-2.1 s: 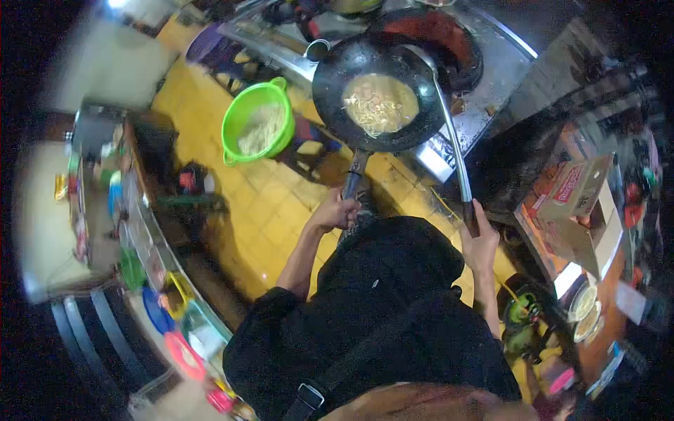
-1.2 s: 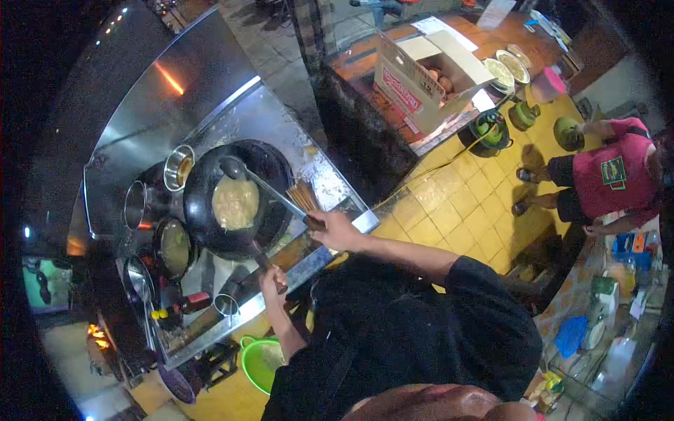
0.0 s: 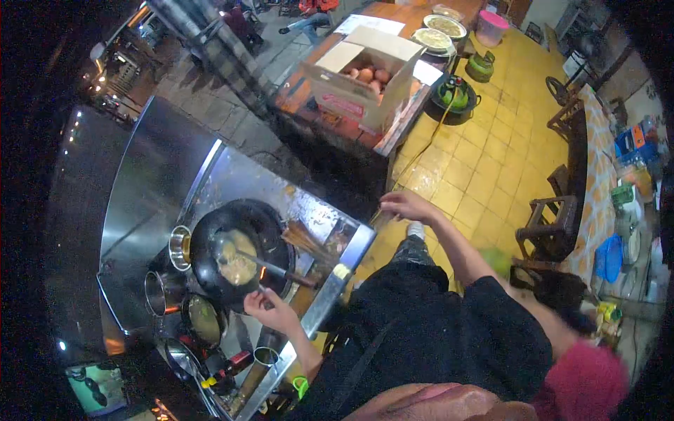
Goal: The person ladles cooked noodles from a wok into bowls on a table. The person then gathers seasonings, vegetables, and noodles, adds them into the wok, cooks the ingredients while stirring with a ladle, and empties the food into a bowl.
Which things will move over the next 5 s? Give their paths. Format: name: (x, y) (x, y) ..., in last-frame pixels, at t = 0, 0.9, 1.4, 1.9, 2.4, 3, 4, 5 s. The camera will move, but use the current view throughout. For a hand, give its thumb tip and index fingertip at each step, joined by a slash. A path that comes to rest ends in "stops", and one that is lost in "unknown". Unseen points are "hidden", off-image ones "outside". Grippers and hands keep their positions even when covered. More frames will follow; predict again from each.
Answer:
long metal ladle: (268, 266) (268, 266) (268, 266) (268, 266) (268, 266) (268, 266) (258, 270) (249, 257)
left hand: (270, 289)/(256, 292) (425, 53)/(425, 55) (426, 50)/(423, 52) (436, 48)/(434, 51) (458, 60)/(454, 64) (460, 312)/(455, 313) (375, 361)/(378, 357) (377, 374)/(380, 370)
right hand: (384, 206)/(381, 203) (517, 136)/(515, 141) (518, 126)/(517, 131) (524, 114)/(524, 118) (511, 111)/(509, 114) (423, 206)/(414, 208) (291, 282)/(290, 279) (293, 284)/(287, 275)

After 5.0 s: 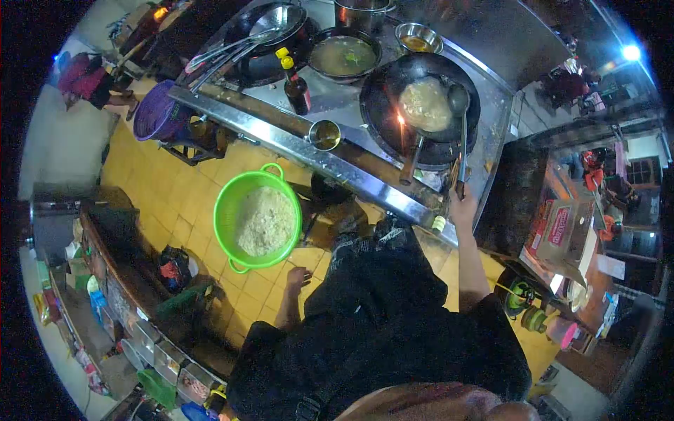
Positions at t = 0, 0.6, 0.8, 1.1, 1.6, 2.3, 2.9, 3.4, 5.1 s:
long metal ladle: (463, 139) (457, 140) (451, 144) (432, 144) stops
handful of leafy greens: hidden hidden hidden hidden hidden (218, 410) (218, 410) (215, 411) (199, 414)
left hand: (304, 267)/(307, 268) (335, 283)/(334, 282) (384, 266)/(381, 263) (390, 289)/(386, 286) (318, 349)/(316, 348) outside outside outside outside
right hand: (453, 190)/(460, 184) (444, 192)/(447, 190) (448, 193)/(444, 191) (391, 239)/(391, 226) (358, 275)/(359, 267) (196, 420)/(192, 419) (221, 414)/(221, 414) (214, 419)/(213, 417) outside/(193, 420)

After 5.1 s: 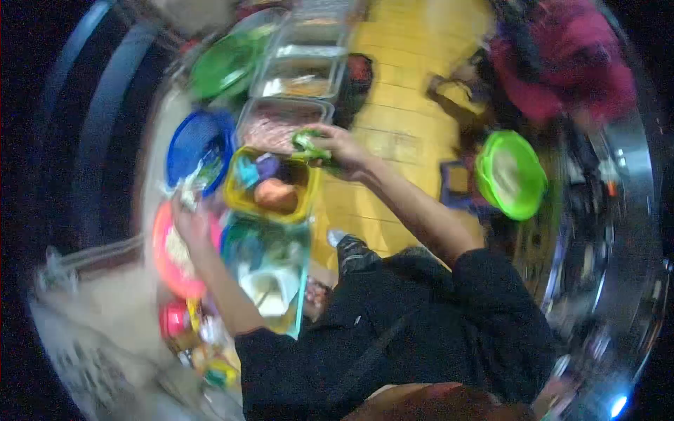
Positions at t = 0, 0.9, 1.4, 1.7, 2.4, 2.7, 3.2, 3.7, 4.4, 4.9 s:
handful of shredded cabbage: (185, 194) (592, 249) (589, 263) stops
handful of leafy greens: (311, 146) (586, 290) (588, 264) stops
handful of yellow noodles: hidden hidden hidden hidden hidden (261, 37) (261, 37) (255, 30) (258, 1) (264, 12)
left hand: (179, 193)/(183, 184) (605, 253)/(604, 255) (605, 258)/(602, 259) (605, 246)/(605, 247) (491, 173)/(485, 168) (397, 143)/(393, 140) (326, 52)/(326, 55) (278, 32)/(277, 34) (254, 32)/(248, 31) (251, 35)/(247, 34)
right hand: (308, 140)/(300, 134) (601, 293)/(602, 288) (603, 281)/(602, 280) (590, 280)/(590, 279) (519, 138)/(515, 133) (390, 57)/(385, 52) (262, 39)/(258, 35) (255, 20)/(256, 18) outside outside/(260, 1)

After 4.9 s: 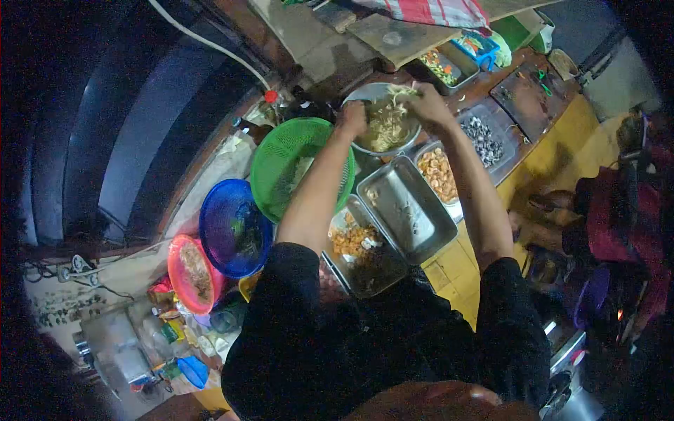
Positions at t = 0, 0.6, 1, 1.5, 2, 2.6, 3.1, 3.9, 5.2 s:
handful of yellow noodles: (400, 98) (395, 100) (435, 81) (407, 94) (383, 87) (525, 280) (430, 398) outside outside
left hand: (365, 115)/(363, 106) (382, 111)/(385, 92) (376, 121)/(371, 101) (368, 75)/(358, 71) (378, 112)/(376, 96) (450, 177)/(446, 159) (441, 420)/outside outside outside
right hand: (401, 99)/(399, 98) (396, 102)/(395, 97) (434, 80)/(429, 76) (405, 98)/(405, 91) (389, 96)/(379, 81) (517, 338)/(531, 318) outside outside outside

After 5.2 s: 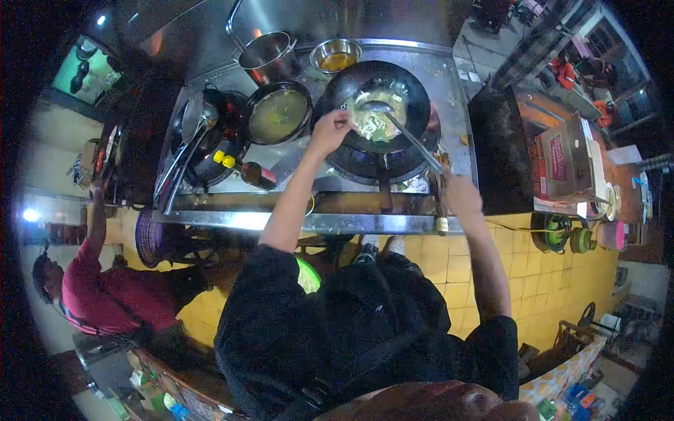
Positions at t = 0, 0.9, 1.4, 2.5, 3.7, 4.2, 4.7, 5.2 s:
long metal ladle: (411, 139) (419, 156) (414, 147) (266, 56) (407, 133) (414, 130) (407, 130) (403, 149)
left hand: (349, 125)/(349, 115) (386, 238)/(384, 230) (393, 267)/(386, 263) (409, 258)/(417, 249) (381, 253)/(395, 240) (380, 253)/(391, 238) (369, 255)/(378, 239) (364, 271)/(369, 253)
right hand: (448, 185)/(446, 169) (429, 222)/(437, 203) (431, 222)/(432, 213) (265, 49)/(268, 49) (434, 180)/(432, 169) (438, 194)/(435, 170) (428, 190)/(428, 165) (447, 204)/(441, 180)

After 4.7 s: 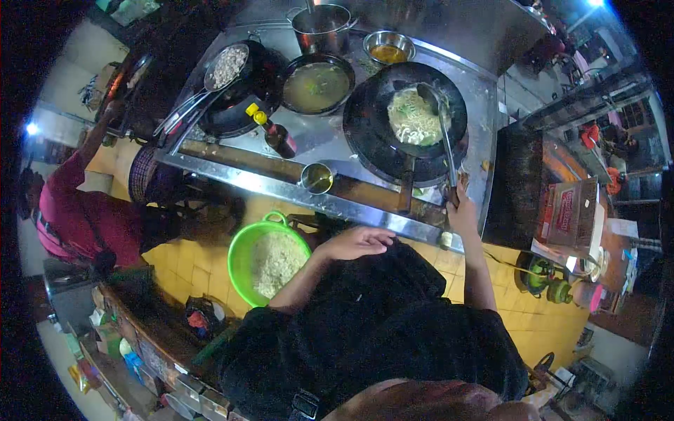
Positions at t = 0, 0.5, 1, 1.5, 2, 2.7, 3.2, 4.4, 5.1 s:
long metal ladle: (445, 141) (437, 159) (463, 157) (324, 355) outside outside outside outside outside
left hand: (384, 250)/(394, 237) (374, 265)/(382, 248) (408, 294)/(406, 280) (397, 355)/(395, 345) outside outside outside outside outside
right hand: (450, 203)/(457, 180) (464, 222)/(464, 198) (473, 220)/(480, 199) (409, 373)/(389, 352) outside outside outside outside outside

